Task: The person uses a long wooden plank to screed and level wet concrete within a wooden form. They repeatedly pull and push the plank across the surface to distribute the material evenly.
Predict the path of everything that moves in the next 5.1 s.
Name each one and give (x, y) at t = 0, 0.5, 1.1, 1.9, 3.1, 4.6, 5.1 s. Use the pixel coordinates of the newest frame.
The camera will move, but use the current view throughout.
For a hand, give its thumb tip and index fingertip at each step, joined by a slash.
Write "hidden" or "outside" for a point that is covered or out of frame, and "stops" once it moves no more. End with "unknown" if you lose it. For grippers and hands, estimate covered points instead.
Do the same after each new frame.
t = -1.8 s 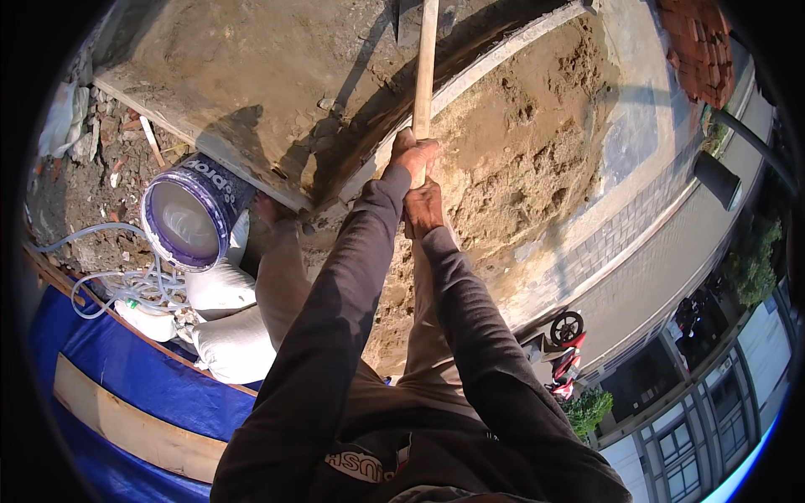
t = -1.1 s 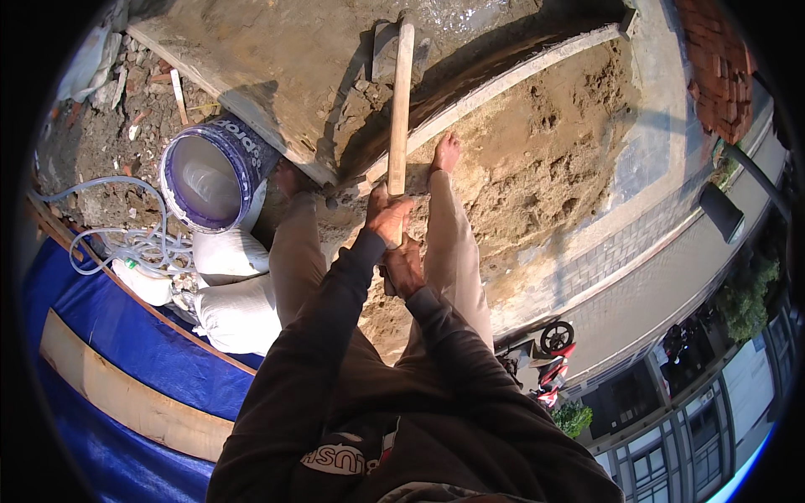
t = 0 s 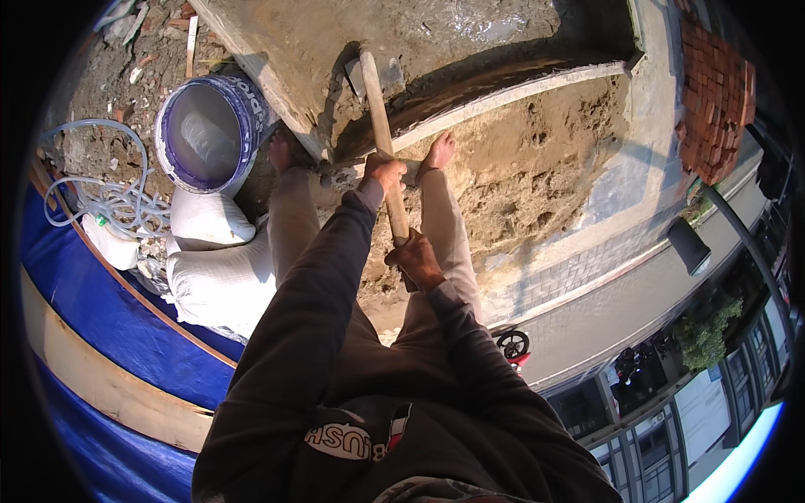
hoe with long wooden handle: (381, 128) (351, 140) (197, 202) (117, 261) (280, 28) (379, 123) (341, 139)
left hand: (407, 169)/(400, 168) (384, 168)/(377, 166) (228, 98)/(245, 99) (116, 240)/(121, 247) (318, 61)/(307, 63) (411, 169)/(405, 170) (383, 164)/(379, 165)
right hand: (387, 259)/(398, 245) (359, 284)/(382, 262) (306, 479)/(304, 418) (297, 235)/(286, 225) (302, 108)/(303, 96) (397, 273)/(399, 267) (391, 284)/(401, 258)

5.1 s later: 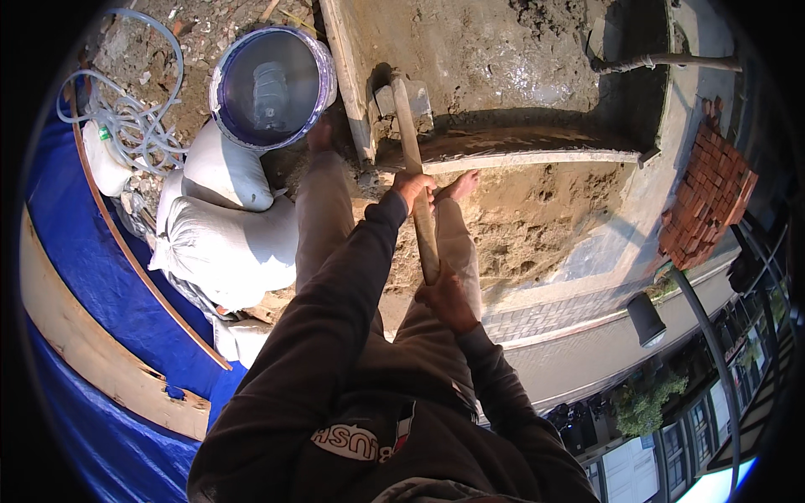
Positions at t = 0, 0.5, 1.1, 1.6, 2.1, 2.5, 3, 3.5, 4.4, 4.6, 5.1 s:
hoe with long wooden handle: (411, 148) (407, 135) (176, 160) (117, 188) (282, 102) (433, 108) (468, 146) (447, 146) (434, 152) (428, 151) (378, 142)
left hand: (437, 183)/(431, 182) (438, 126)/(441, 131) (169, 109)/(188, 108) (126, 170)/(129, 178) (317, 107)/(313, 107) (456, 156)/(447, 160) (477, 205)/(469, 206) (461, 203)/(454, 204) (445, 210)/(438, 211) (454, 202)/(444, 205) (367, 95)/(383, 100)
right hand: (422, 290)/(434, 270) (458, 378)/(476, 347) (448, 402)/(434, 359) (335, 220)/(330, 209) (414, 287)/(422, 273) (431, 274)/(436, 253) (441, 240)/(445, 231) (431, 263)/(437, 245) (408, 265)/(413, 264) (419, 275)/(423, 268) (439, 383)/(454, 341)

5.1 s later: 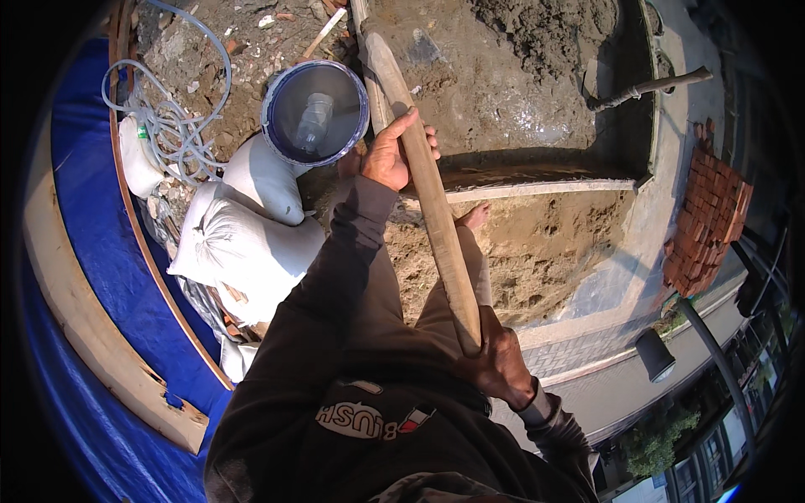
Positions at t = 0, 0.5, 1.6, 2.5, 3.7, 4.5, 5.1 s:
hoe with long wooden handle: (415, 145) (217, 170) (469, 142) (444, 157) (407, 163) (413, 158) (402, 163)
left hand: (406, 114)/(416, 121) (232, 151)/(230, 162) (456, 196)/(448, 185) (407, 209)/(400, 202) (373, 214)/(366, 211) (381, 213)/(371, 210) (372, 215)/(366, 211)
right hand: (458, 355)/(471, 313) (406, 249)/(403, 236) (374, 226)/(387, 217) (352, 218)/(362, 213) (334, 220)/(334, 219) (335, 227)/(336, 223) (334, 221)/(329, 223)

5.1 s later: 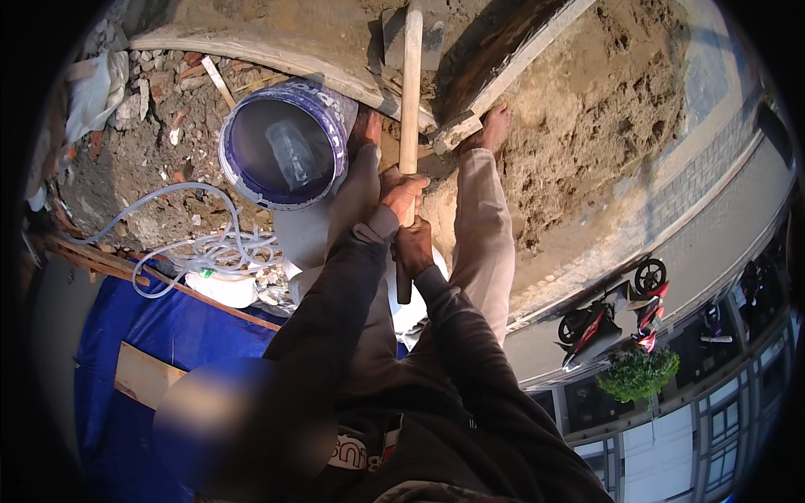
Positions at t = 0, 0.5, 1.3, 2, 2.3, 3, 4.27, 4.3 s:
hoe with long wooden handle: (410, 101) (421, 74) (391, 72) (413, 78) (418, 102) (411, 96) (408, 86) (411, 104)
left hand: (430, 178)/(422, 179) (435, 160)/(426, 160) (415, 152)/(408, 156) (432, 150)/(426, 153) (446, 167)/(435, 169) (446, 167)/(438, 169) stops
right hand: (398, 219)/(395, 223) (395, 203)/(396, 201) (384, 197)/(383, 199) (402, 201)/(401, 196) (410, 252)/(418, 242) (419, 242)/(425, 229) (432, 244)/(441, 230) (430, 250)/(439, 237)

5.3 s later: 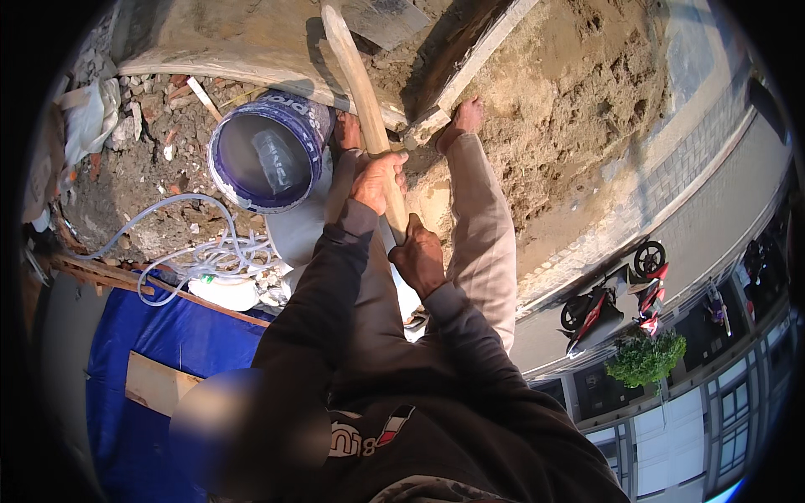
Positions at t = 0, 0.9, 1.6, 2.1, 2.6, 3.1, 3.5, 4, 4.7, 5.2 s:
hoe with long wooden handle: (362, 91) (387, 80) (362, 73) (379, 115) (347, 61) (376, 116) (324, 63) (360, 101) (339, 63) (337, 80)
left hand: (404, 156)/(396, 160) (416, 159)/(401, 155) (395, 154)/(384, 148) (411, 182)/(404, 183) (390, 104)/(385, 105) (418, 173)/(412, 177) (388, 120)/(384, 123) (408, 158)/(403, 163) (386, 129)/(378, 131) (369, 133)/(363, 130)
right hand: (401, 249)/(409, 231) (383, 244)/(386, 231) (368, 235)/(373, 221) (404, 261)/(411, 250) (400, 184)/(404, 172) (421, 255)/(429, 241) (408, 199)/(410, 187) (416, 236)/(419, 221) (376, 214)/(378, 201) (354, 211)/(354, 211)

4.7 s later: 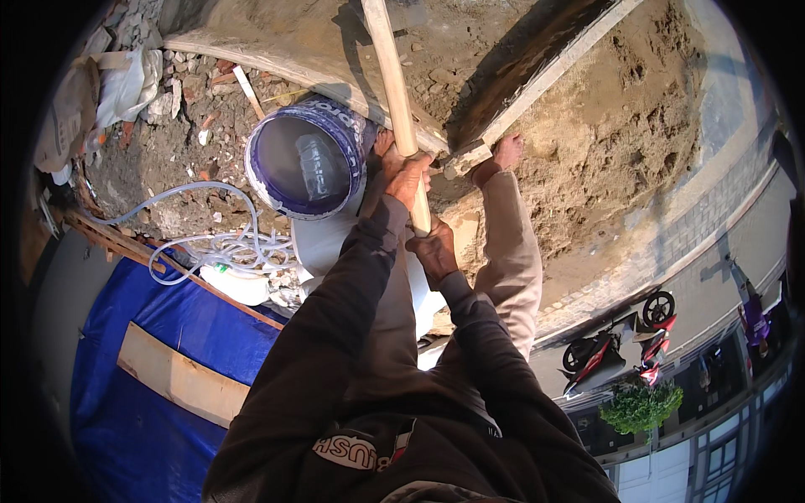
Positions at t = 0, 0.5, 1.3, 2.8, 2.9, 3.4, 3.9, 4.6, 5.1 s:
hoe with long wooden handle: (394, 82) (388, 97) (317, 69) (353, 60) (367, 67) (339, 35) (360, 69) (360, 70) (388, 85)
left hand: (431, 157)/(422, 157) (411, 156)/(405, 153) (348, 131)/(342, 134) (379, 122)/(375, 127) (399, 130)/(395, 134) (377, 95)/(369, 97) (396, 138)/(388, 138) (396, 139)/(390, 140) (426, 136)/(422, 140)
right hand: (408, 240)/(412, 227) (386, 232)/(386, 233) (311, 192)/(311, 186) (370, 197)/(375, 197) (390, 208)/(393, 201) (359, 188)/(361, 169) (383, 230)/(384, 216) (378, 224)/(380, 215) (410, 235)/(415, 224)

